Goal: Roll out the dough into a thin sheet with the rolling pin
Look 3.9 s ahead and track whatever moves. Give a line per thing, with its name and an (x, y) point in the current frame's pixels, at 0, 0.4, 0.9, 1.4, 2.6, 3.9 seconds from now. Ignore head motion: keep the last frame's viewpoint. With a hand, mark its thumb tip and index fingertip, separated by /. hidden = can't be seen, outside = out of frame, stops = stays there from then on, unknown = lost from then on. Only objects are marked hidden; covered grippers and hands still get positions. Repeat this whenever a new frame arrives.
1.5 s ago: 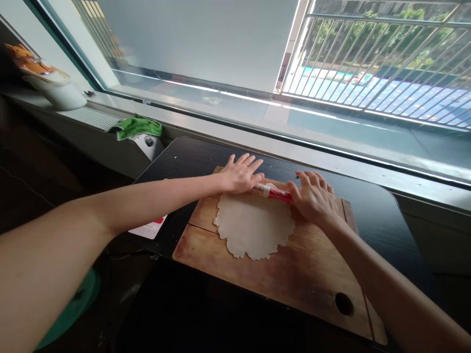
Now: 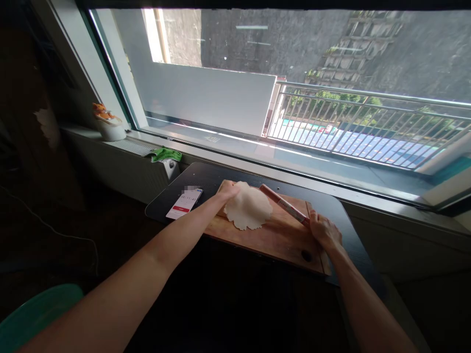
wooden rolling pin with red label: (292, 210) (275, 217) (272, 222) (271, 211) (265, 203) (262, 208)
flat sheet of dough: (248, 206) (243, 221) stops
left hand: (239, 192)/(238, 194) (228, 190)/(227, 180) (263, 203)/(264, 192) (258, 188)/(260, 181) (225, 226)/(229, 216) (223, 225)/(229, 216)
right hand: (313, 210)/(309, 220) (294, 211)/(292, 219) (274, 207)/(274, 201) (279, 203)/(279, 197) (244, 182)/(247, 178) (239, 203)/(240, 203)

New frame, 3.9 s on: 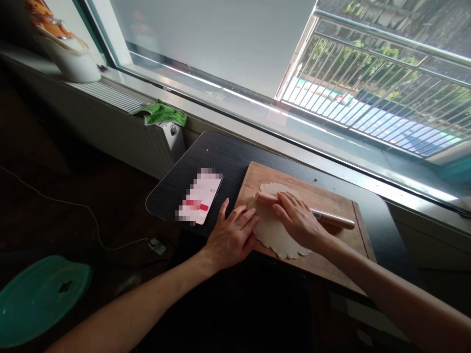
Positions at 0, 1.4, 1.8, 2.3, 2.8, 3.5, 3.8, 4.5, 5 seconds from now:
wooden rolling pin with red label: (305, 211) (295, 211) (305, 220) (311, 210) (323, 220) (312, 213) (310, 206) (304, 217) (312, 208)
left hand: (254, 231)/(260, 218) (255, 232)/(260, 218) (255, 231)/(260, 218) (256, 231)/(260, 218) (254, 231)/(260, 217) (255, 232)/(260, 218) (255, 231)/(259, 217) (255, 232)/(261, 217) (261, 216)/(259, 217)
right hand: (273, 201)/(269, 196) (271, 174)/(271, 164) (268, 178)/(271, 169) (271, 187)/(270, 185) (273, 188)/(272, 178) (271, 181)/(272, 171) (273, 173)/(277, 165) (268, 180)/(269, 168) (274, 172)/(279, 161)

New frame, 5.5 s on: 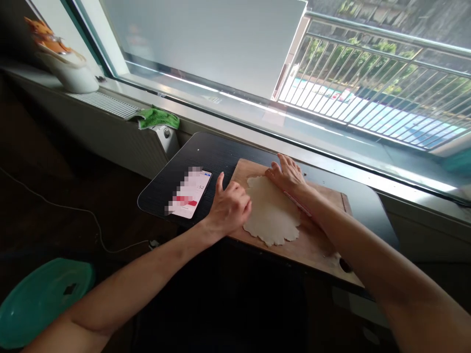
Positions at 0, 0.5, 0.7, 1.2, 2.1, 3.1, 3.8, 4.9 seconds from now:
wooden rolling pin with red label: (302, 206) (300, 210) (299, 211) (302, 208) (302, 204) (300, 195) (309, 212) (307, 202)
left hand: (252, 195)/(250, 201) (286, 187)/(279, 192) (283, 184)/(282, 177) (296, 185)/(289, 172) (295, 183)/(294, 171) (293, 177)/(289, 167) (299, 196)/(302, 187) (298, 182)/(295, 168)
right hand: (275, 163)/(275, 156) (312, 208)/(310, 214) (318, 196)/(315, 196) (327, 195)/(321, 188) (328, 196)/(326, 190) (321, 194)/(322, 186) (328, 202)/(323, 200) (323, 189)/(327, 182)

